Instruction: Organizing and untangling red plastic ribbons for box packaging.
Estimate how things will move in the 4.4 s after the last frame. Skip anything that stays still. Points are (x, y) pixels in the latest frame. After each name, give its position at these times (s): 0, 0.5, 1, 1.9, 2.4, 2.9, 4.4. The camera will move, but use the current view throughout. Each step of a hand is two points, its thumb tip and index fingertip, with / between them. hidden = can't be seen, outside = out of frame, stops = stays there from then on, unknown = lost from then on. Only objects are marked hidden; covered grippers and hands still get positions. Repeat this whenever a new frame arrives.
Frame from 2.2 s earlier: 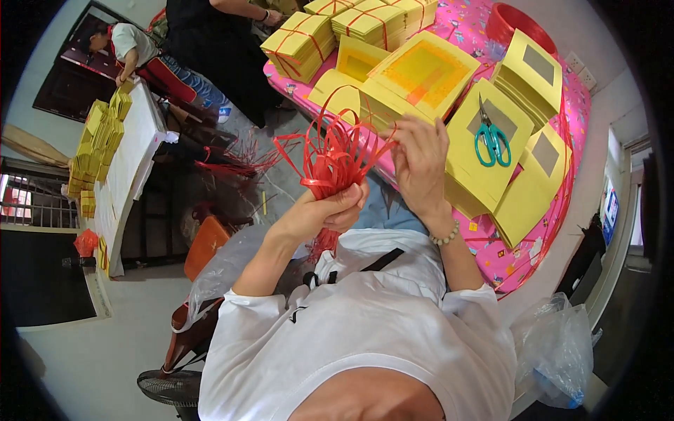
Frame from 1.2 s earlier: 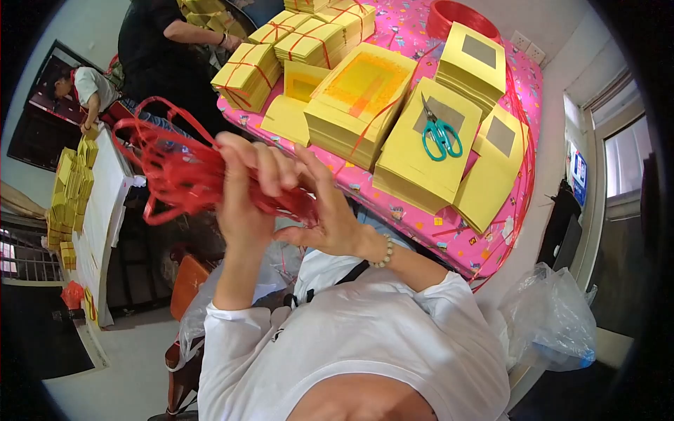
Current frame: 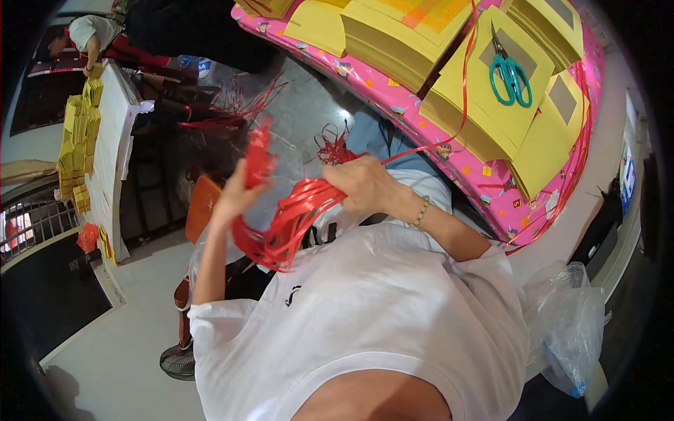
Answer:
bundle of red plastic ribbons: (290, 216) (319, 205) (325, 197) (326, 168) (343, 199) (336, 163) (351, 105)
left hand: (266, 186)/(256, 165) (333, 165)/(352, 194) (336, 132)/(341, 134) (324, 184)/(326, 181) (317, 255)/(327, 237) (346, 165)/(369, 156) (387, 123)/(386, 98)
right hand: (344, 190)/(340, 178) (306, 226)/(303, 217) (302, 254)/(303, 245) (321, 134)/(317, 142) (344, 126)/(348, 140) (321, 182)/(326, 199) (360, 44)/(339, 38)

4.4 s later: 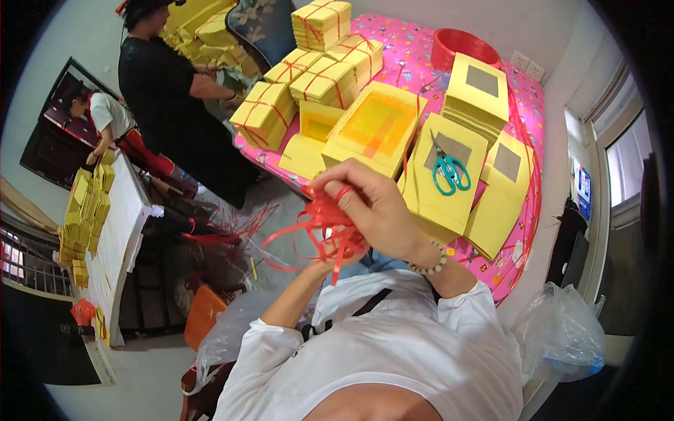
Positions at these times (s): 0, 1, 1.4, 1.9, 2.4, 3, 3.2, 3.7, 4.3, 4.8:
bundle of red plastic ribbons: (332, 223) (287, 133) (277, 177) (288, 252) (311, 288) (317, 297) (324, 293) (335, 282) (325, 237) (339, 251)
left hand: (360, 233)/(358, 214) (307, 114)/(323, 134) (131, 39)/(146, 43) (269, 178)/(272, 169) (323, 244)/(317, 262) (352, 275)/(346, 294) (360, 274)/(364, 279) (365, 227)/(367, 236) (342, 222)/(339, 236) (319, 309)/(320, 321)
right hand: (332, 188)/(321, 184) (339, 233)/(327, 163) (320, 270)/(322, 267) (356, 245)/(354, 243) (325, 295)/(326, 290) (321, 310)/(323, 306) (317, 311)/(320, 309) (310, 328)/(312, 323) (339, 257)/(339, 249) (366, 177)/(352, 174)

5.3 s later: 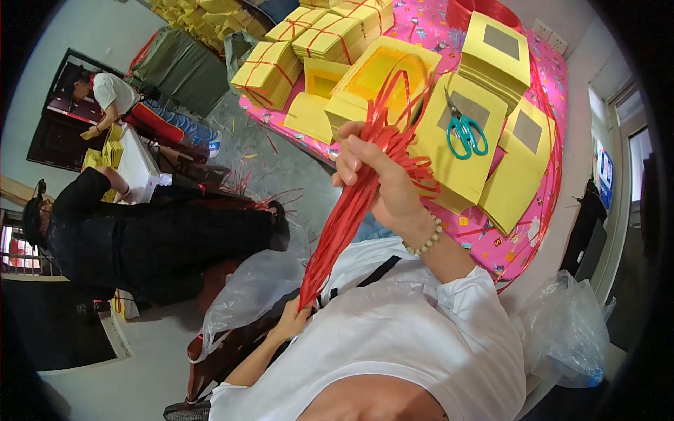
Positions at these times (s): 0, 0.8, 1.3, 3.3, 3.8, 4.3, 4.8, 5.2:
bundle of red plastic ribbons: (348, 210) (367, 174) (360, 162) (360, 129) (185, 193) (221, 217) (227, 263) (299, 285)
left hand: (312, 303)/(314, 302) (316, 288)/(315, 275) (342, 200)/(336, 148) (376, 143)/(380, 133) (132, 206)/(175, 201) (54, 206)/(53, 228) (87, 282)/(87, 280) (280, 258)/(273, 234)
right hand: (357, 140)/(342, 132) (357, 109)/(358, 136) (333, 153)/(340, 179) (367, 125)/(355, 98) (297, 219)/(288, 143) (299, 287)/(272, 253) (342, 229)/(333, 222) (312, 269)/(319, 261)

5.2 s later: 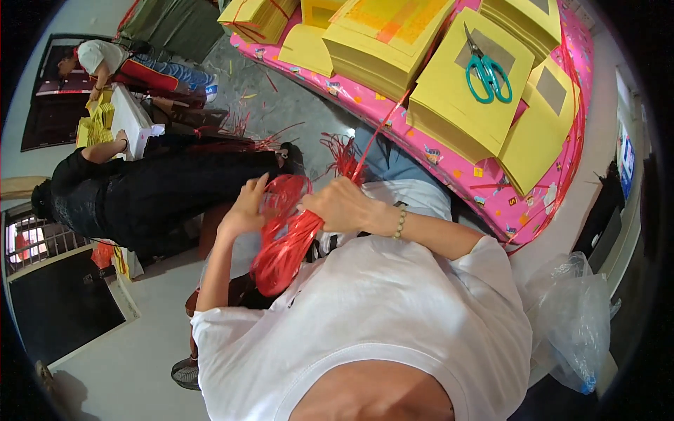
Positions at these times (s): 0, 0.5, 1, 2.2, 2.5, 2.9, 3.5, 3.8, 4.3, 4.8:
bundle of red plastic ribbons: (295, 232) (329, 201) (318, 192) (313, 156) (332, 142) (338, 120) (353, 108) (370, 100) (328, 76) (317, 68)
left hand: (276, 202)/(268, 176) (353, 169)/(363, 179) (343, 152)/(347, 153) (278, 263)/(284, 267) (285, 260)/(290, 264) (296, 256)/(303, 258) (339, 116)/(371, 91) (390, 130)/(410, 107) (355, 69)/(360, 101) (338, 70)/(347, 58)
right hand: (308, 215)/(317, 206) (302, 243)/(303, 239) (303, 242)/(301, 236) (335, 58)/(313, 56) (363, 36)/(338, 35) (303, 67)/(312, 116) (323, 125)/(342, 157) (332, 142)/(346, 160) (445, 2)/outside (357, 6)/(334, 6)

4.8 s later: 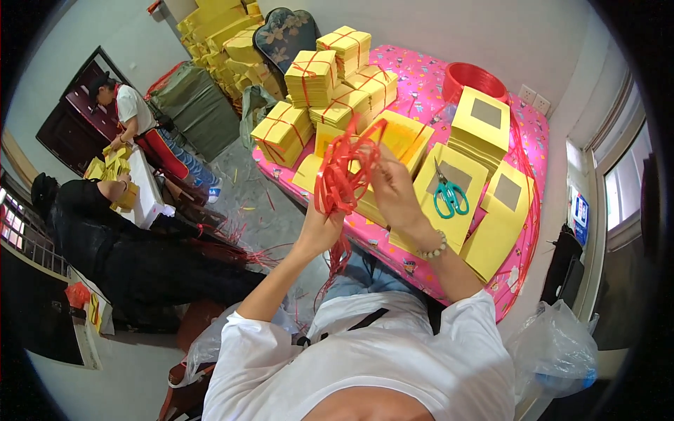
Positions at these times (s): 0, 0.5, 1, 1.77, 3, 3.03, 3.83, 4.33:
bundle of red plastic ribbons: (337, 195) (339, 187) (323, 192) (207, 300) (318, 313) (320, 311) (312, 296) (307, 286)
left hand: (348, 198)/(354, 190) (351, 195)/(354, 181) (331, 187)/(332, 175) (97, 263)/(128, 283) (328, 285)/(340, 308) (331, 282)/(344, 305) (336, 246)/(338, 254) (328, 236)/(327, 245)
right hand: (369, 158)/(354, 154) (354, 175)/(336, 168) (354, 186)/(340, 167) (294, 325)/(289, 312) (291, 337)/(297, 335) (289, 338)/(296, 336) (285, 341)/(296, 338) (305, 330)/(295, 323)

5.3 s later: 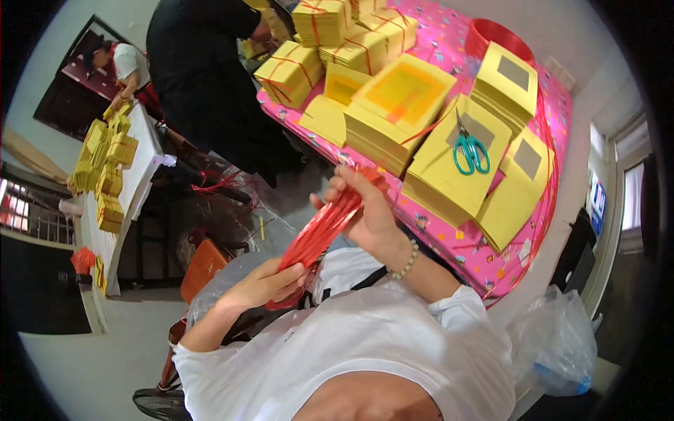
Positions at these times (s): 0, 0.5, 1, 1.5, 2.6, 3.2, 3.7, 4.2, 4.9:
bundle of red plastic ribbons: (321, 229) (334, 221) (331, 206) (337, 198) (313, 134) (354, 137) (285, 122) (295, 91) (205, 179)
left hand: (302, 266)/(300, 284) (286, 301)/(285, 304) (296, 298)/(298, 293) (299, 182)/(357, 178) (343, 112)/(348, 132) (385, 149)/(375, 121) (317, 111)/(328, 119) (285, 39)/(340, 63) unknown
right hand: (347, 170)/(343, 175) (360, 146)/(354, 170) (303, 205)/(322, 240) (305, 221)/(333, 245) (393, 136)/(414, 107) (406, 81)/(376, 78) (329, 186)/(346, 99) (335, 196)/(386, 96) (313, 244)/(314, 233)

